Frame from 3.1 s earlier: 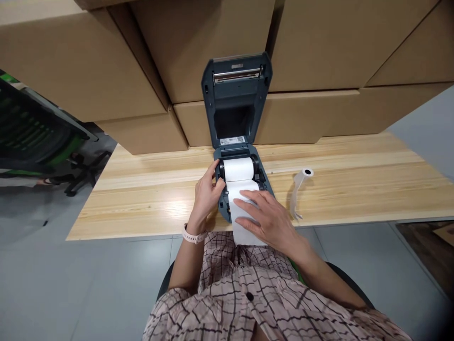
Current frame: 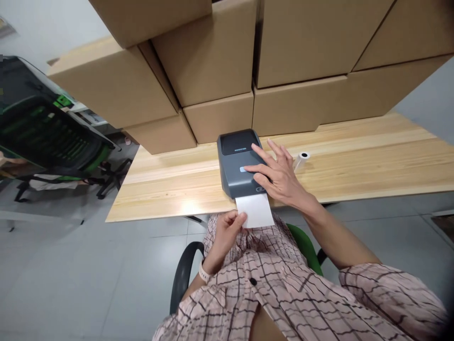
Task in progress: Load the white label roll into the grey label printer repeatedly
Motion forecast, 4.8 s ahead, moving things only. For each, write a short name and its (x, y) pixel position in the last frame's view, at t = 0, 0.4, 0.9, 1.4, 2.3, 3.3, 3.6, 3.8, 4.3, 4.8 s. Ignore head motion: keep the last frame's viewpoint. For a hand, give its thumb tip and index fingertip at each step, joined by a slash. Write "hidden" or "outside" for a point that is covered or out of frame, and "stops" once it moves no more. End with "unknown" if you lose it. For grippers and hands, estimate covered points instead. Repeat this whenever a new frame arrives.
grey label printer: (242, 164) (241, 162) (244, 165) (239, 147) (239, 146) (241, 149) stops
large white label roll: hidden hidden hidden (236, 150) (239, 159) (273, 139) stops
small white paper roll: (302, 160) (302, 160) (302, 160) (302, 160) (302, 160) (302, 160) (302, 160) (302, 160) (260, 153) (238, 164)
left hand: (245, 210)/(244, 222) (229, 191)/(219, 173) (221, 193)/(219, 174) (209, 141)/(205, 131) (225, 166)/(219, 149) (224, 168)/(223, 150) stops
right hand: (251, 175)/(243, 171) (243, 183)/(241, 173) (278, 182)/(268, 164) (257, 129)/(261, 88) (238, 165)/(229, 152) (267, 145)/(263, 124) (280, 141)/(277, 121) (307, 157)/(300, 143) (264, 158)/(246, 152) (238, 176)/(227, 155)

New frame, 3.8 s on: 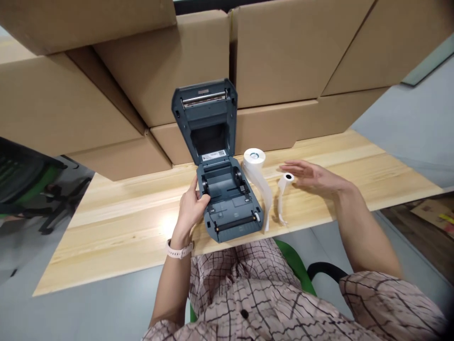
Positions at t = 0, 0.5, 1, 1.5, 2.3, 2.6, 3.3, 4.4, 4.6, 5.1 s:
grey label printer: (221, 175) (221, 175) (221, 176) (220, 175) (220, 174) (220, 173) (221, 174) (227, 198) (228, 202) (228, 209)
small white paper roll: (286, 181) (248, 188) (223, 195) (224, 196) (225, 196) (226, 195) (227, 196) hidden hidden hidden
left hand: (206, 197)/(203, 174) (207, 197)/(202, 174) (208, 197)/(204, 174) (208, 196)/(204, 174) (212, 189)/(193, 173) (213, 189)/(194, 173) (183, 62)/(184, 77) (221, 230)/(227, 210) (221, 246)/(222, 227) (257, 243)/(247, 245)
right hand: (292, 181)/(283, 164) (255, 199)/(232, 186) (224, 211)/(209, 186) (233, 215)/(226, 215) (230, 223)/(227, 215) (231, 223)/(227, 215) (234, 227)/(226, 218) (240, 202)/(225, 188) (240, 202)/(226, 189) (251, 218)/(228, 203)

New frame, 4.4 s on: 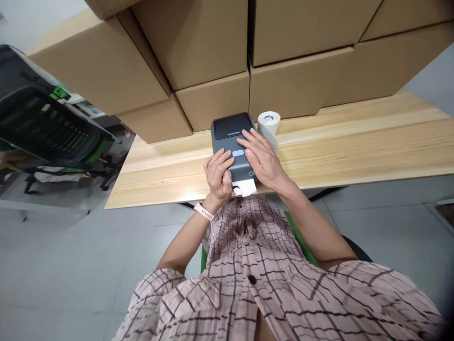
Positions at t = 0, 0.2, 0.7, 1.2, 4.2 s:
grey label printer: (235, 148) (235, 150) (234, 155) (234, 149) (235, 134)
left hand: (227, 171)/(234, 160) (225, 180)/(228, 171) (255, 182)/(248, 190) (252, 185)/(243, 201) (222, 151)/(214, 134)
right hand: (245, 151)/(234, 142) (246, 151)/(235, 142) (251, 159)/(236, 154) (239, 163)/(235, 157) unknown

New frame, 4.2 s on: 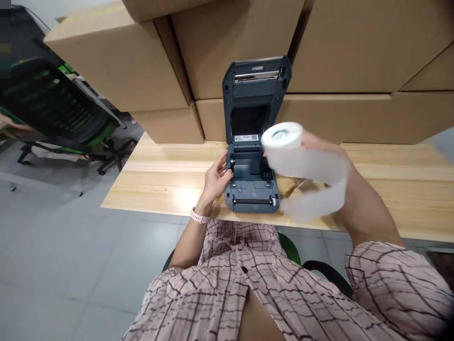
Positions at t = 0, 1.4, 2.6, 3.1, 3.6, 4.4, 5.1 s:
grey label printer: (250, 156) (250, 155) (249, 156) (255, 162) (252, 172) stops
left hand: (234, 171)/(229, 150) (232, 169)/(232, 154) (243, 191)/(228, 164) (226, 184)/(209, 158) (238, 182)/(228, 164) (236, 185)/(226, 165) (258, 232)/(253, 241)

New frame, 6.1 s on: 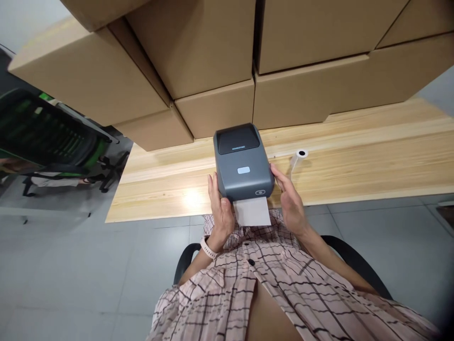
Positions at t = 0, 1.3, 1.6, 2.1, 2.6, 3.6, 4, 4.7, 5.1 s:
grey label printer: (242, 162) (239, 143) (239, 141) (239, 144) stops
large white label roll: hidden (236, 157) (237, 157) (293, 129) (272, 140) stops
small white paper roll: (300, 156) (300, 156) (300, 156) (300, 156) (300, 156) (251, 164) (237, 167) stops
left hand: (224, 198)/(215, 174) (223, 166)/(220, 155) (222, 167)/(223, 157) (222, 168)/(221, 154) stops
right hand: (281, 193)/(272, 166) (233, 159)/(225, 147) (232, 170)/(226, 152) (288, 140)/(277, 100) (271, 147)/(263, 125) unknown

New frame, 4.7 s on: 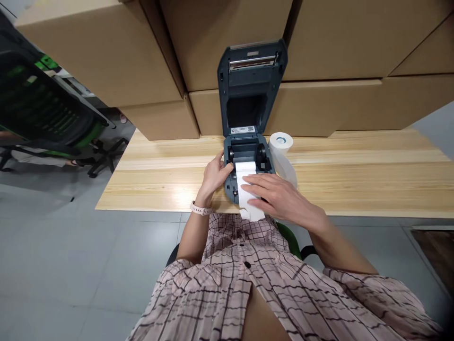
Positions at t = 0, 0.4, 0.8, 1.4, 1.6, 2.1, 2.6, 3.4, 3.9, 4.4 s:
grey label printer: (248, 147) (247, 147) (247, 146) (247, 146) (248, 146) (247, 147) (252, 149) (252, 161) stops
left hand: (231, 165)/(229, 151) (234, 162)/(221, 145) (237, 160)/(228, 141) (238, 161)/(230, 141) (238, 161)/(229, 141) (246, 180)/(228, 153) (245, 196)/(216, 170) (244, 180)/(226, 158) (251, 206)/(255, 225) (249, 208)/(245, 226)
right hand: (248, 199)/(241, 189) (246, 209)/(239, 190) (249, 207)/(241, 192) (250, 209)/(242, 191) (251, 209)/(243, 191) (258, 216)/(245, 196) (310, 28)/(263, 55) (265, 185)/(278, 156) (267, 184)/(276, 158) (256, 189)/(250, 179)

